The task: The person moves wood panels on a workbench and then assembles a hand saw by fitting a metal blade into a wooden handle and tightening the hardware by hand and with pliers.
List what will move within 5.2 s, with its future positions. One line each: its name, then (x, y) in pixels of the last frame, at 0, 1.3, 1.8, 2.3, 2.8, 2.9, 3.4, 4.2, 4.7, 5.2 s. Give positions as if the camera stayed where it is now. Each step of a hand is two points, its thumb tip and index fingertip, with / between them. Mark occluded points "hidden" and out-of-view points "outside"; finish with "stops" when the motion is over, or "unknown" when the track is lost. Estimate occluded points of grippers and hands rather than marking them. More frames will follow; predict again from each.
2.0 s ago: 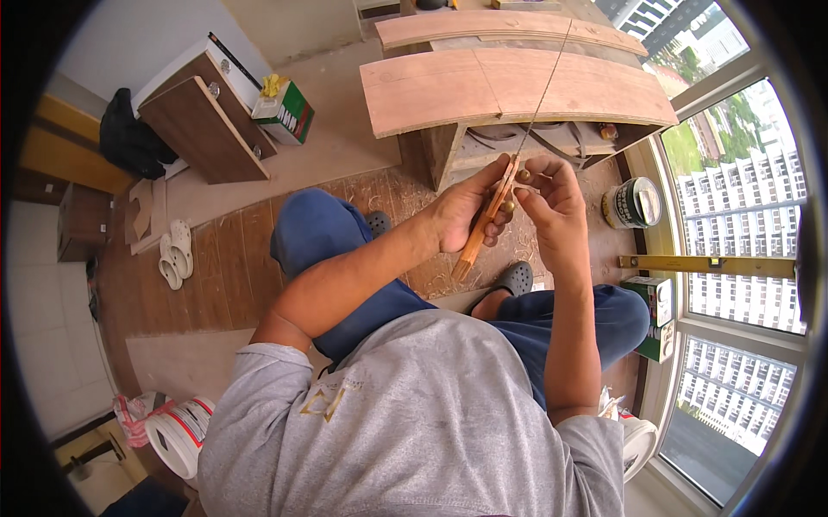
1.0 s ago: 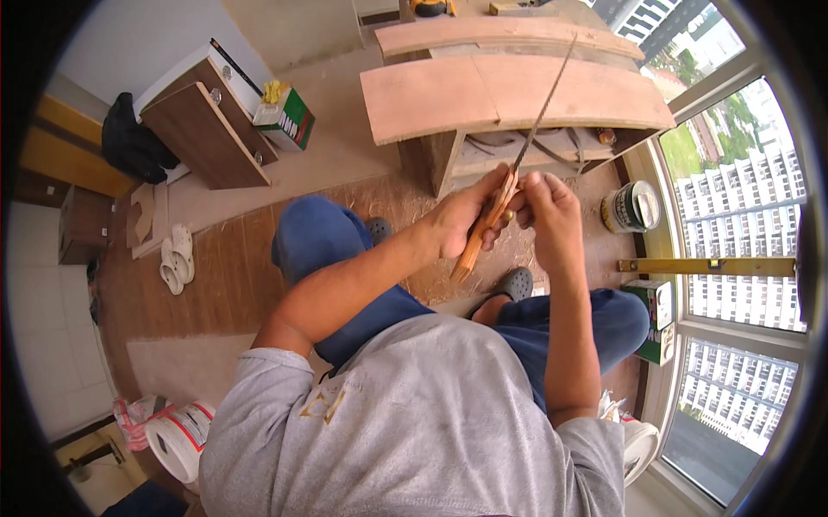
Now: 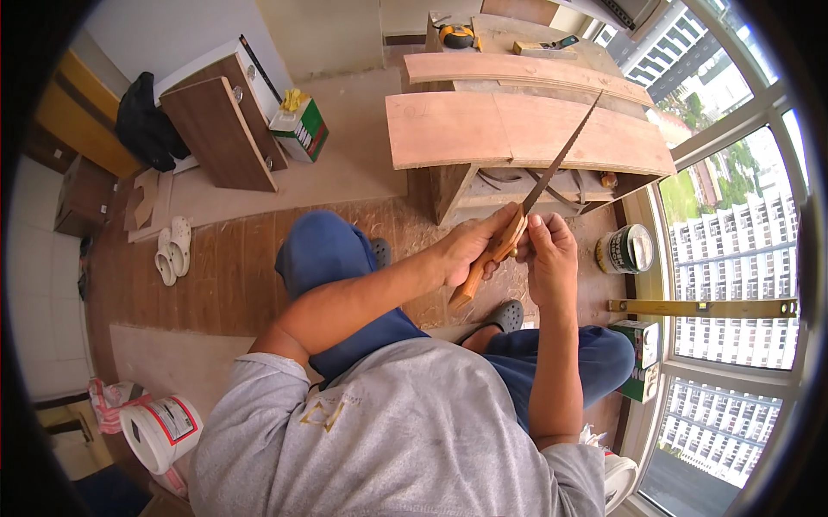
wooden saw handle: (493, 253) (488, 251) (489, 248) (487, 248) (498, 241) (499, 242) (504, 245) (497, 222) stops
tapered metal saw blade: (559, 160) (550, 155) (549, 155) (547, 152) (562, 174) (563, 171) (580, 163) (563, 136) stops
left hand: (509, 198)/(512, 236) (505, 195)/(502, 236) (504, 194)/(501, 235) (503, 192)/(501, 232) (519, 214)/(523, 228) (521, 220)/(523, 230) (520, 220)/(532, 224) (512, 202)/(522, 204) (512, 193)/(521, 195) (511, 201)/(521, 201)
right hand: (532, 218)/(526, 220) (529, 213)/(528, 202) (532, 210)/(528, 207) (539, 219)/(536, 212) (541, 226)/(524, 237) (535, 227)/(517, 241) (529, 234)/(517, 234) (535, 211)/(519, 222) stops

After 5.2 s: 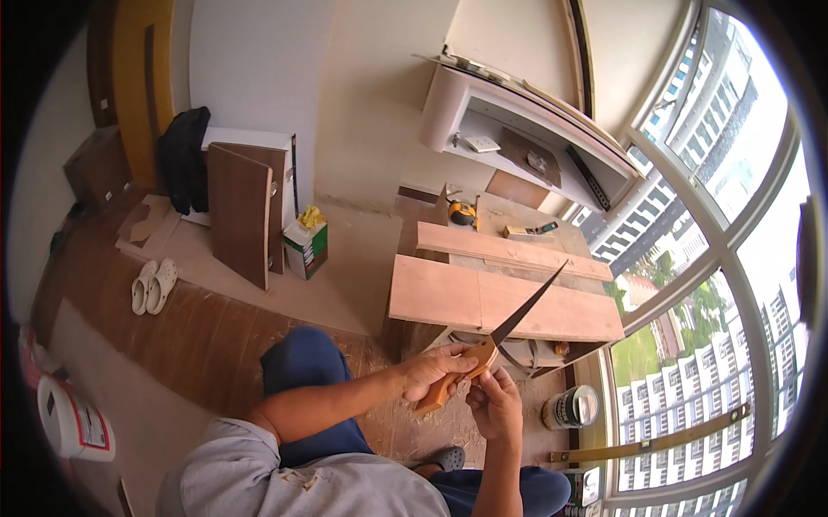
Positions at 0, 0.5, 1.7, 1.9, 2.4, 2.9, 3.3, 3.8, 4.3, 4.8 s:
wooden saw handle: (459, 371) (457, 362) (458, 367) (457, 368) (460, 378) (466, 385) (468, 386) (462, 389) (454, 378) (455, 385)
tapered metal saw blade: (524, 310) (521, 298) (522, 307) (521, 308) (532, 341) (536, 353) (538, 354) (531, 352) (526, 324) (522, 324)
left hand: (476, 355)/(484, 356) (472, 344)/(479, 345) (471, 348)/(480, 352) (471, 348)/(479, 351) (479, 378)/(482, 367) (483, 387)/(484, 363) (486, 391)/(489, 368) (483, 385)/(485, 375) (472, 347)/(484, 352) (475, 351)/(494, 354)
right hand: (493, 365)/(482, 370) (495, 354)/(481, 355) (494, 363)/(479, 370) (491, 362)/(475, 367) (536, 333)/(511, 340) (540, 341)/(521, 343) (539, 345)/(520, 349) (529, 345)/(508, 349) (490, 363)/(485, 365) (487, 362)/(482, 365)

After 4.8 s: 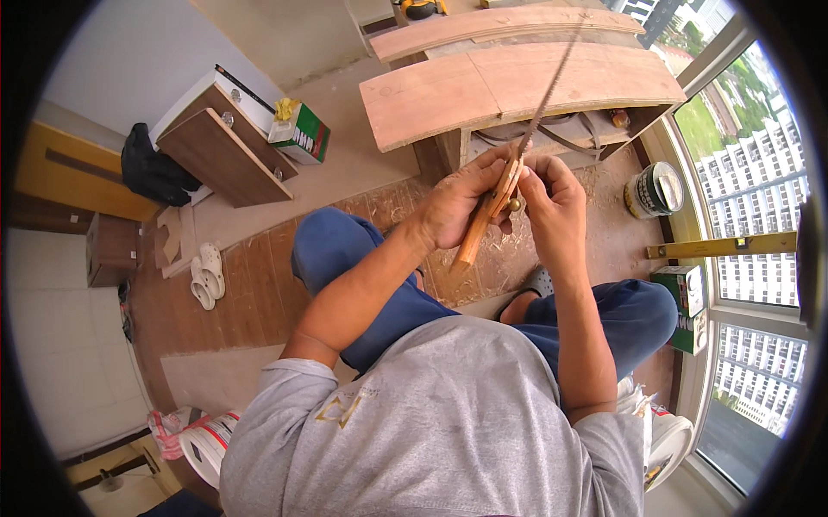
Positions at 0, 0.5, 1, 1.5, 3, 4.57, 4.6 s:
wooden saw handle: (494, 207) (495, 196) (493, 200) (493, 219) (518, 200) (497, 172) (495, 169)
tapered metal saw blade: (547, 96) (549, 94) (544, 92) (554, 111) (607, 135) (575, 77) (574, 76)
left hand: (499, 153)/(529, 148) (520, 191)/(520, 145) (522, 197)/(523, 145) (499, 164)/(533, 173) (487, 55)/(481, 54) (499, 144)/(502, 133) (496, 141)/(498, 128)
right hand: (522, 162)/(520, 168) (526, 165)/(517, 168) (525, 163)/(519, 171) (523, 170)/(520, 172) (572, 159)/(555, 171) (569, 61)/(571, 75) (567, 58)/(569, 73)

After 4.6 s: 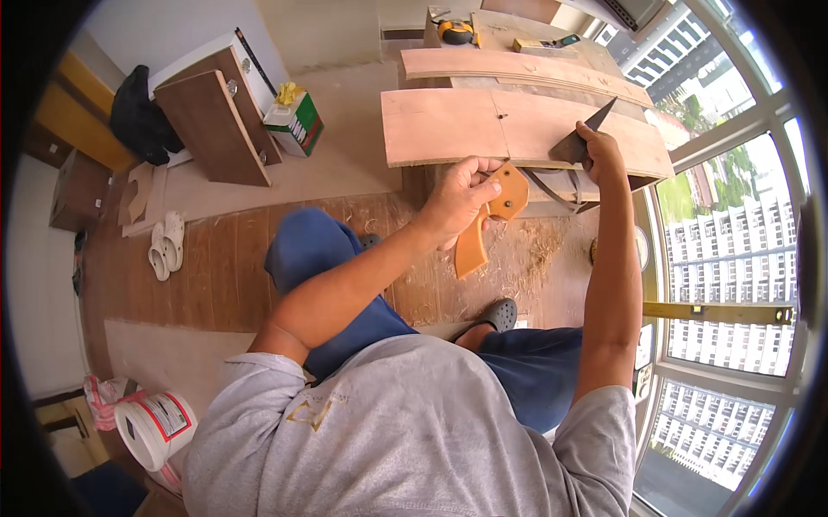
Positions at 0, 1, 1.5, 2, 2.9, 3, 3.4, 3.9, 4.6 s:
wooden saw handle: (490, 207) (458, 155) (458, 157) (455, 167) stops
left hand: (499, 181)/(502, 169) (460, 128)/(460, 114) (452, 112)/(468, 114) (466, 121)/(477, 127) stops
right hand: (577, 117)/(575, 130) (501, 107)/(507, 106) (490, 129)/(473, 145) (493, 141)/(482, 150) (501, 134)/(492, 141) (501, 137)/(494, 142) (501, 135)/(488, 142) (495, 135)/(486, 144) (504, 138)/(487, 147)

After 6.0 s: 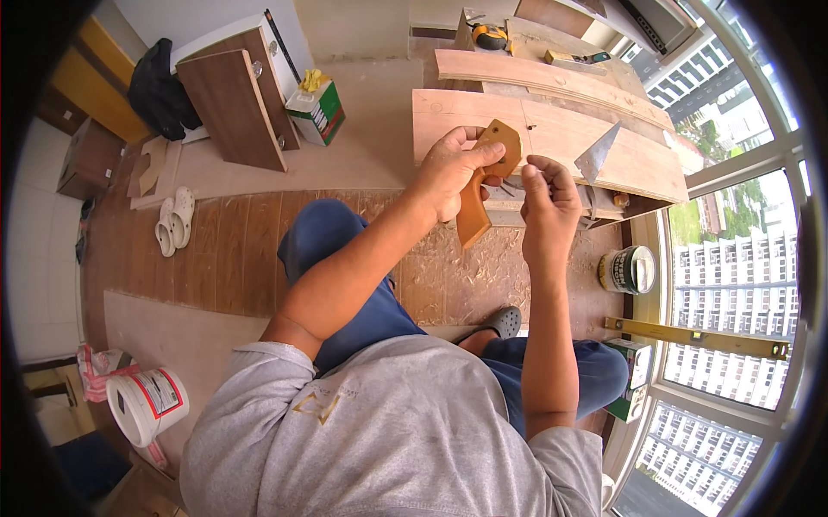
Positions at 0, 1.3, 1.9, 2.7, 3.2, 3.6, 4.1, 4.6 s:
wooden saw handle: (483, 171) (501, 109) (499, 117) (499, 117) (499, 117) (499, 117) (499, 117) hidden
tapered metal saw blade: (596, 154) (596, 154) (596, 154) (553, 165) (578, 151) (621, 114) (198, 450) outside
left hand: (500, 143)/(494, 137) (514, 96)/(509, 86) (519, 80)/(503, 62) (554, 154)/(555, 165) (568, 193)/(574, 209) (608, 173)/(601, 189) (234, 460)/(243, 463) (394, 515)/(401, 509)
right hand: (533, 164)/(524, 161) (549, 120)/(553, 121) (642, 147)/(624, 140) (559, 225)/(558, 245) (505, 275)/(513, 276) (498, 306)/(507, 307) unknown

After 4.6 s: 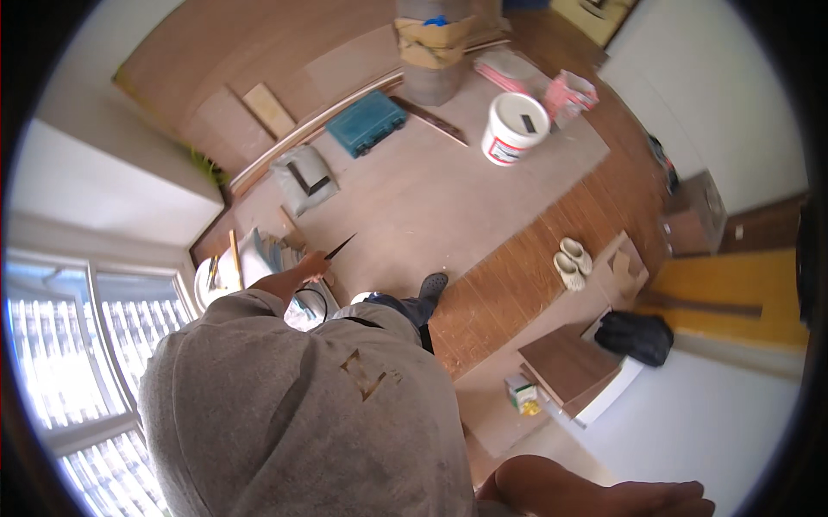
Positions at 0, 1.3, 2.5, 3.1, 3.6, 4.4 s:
tapered metal saw blade: (339, 248) (434, 187) (339, 151) (331, 119) (336, 121) (343, 125)
left hand: (328, 258)/(327, 262) (428, 211)/(426, 216) (336, 149)/(334, 152) (335, 121)/(329, 123) (351, 117)/(343, 114) (369, 128)/(366, 126)

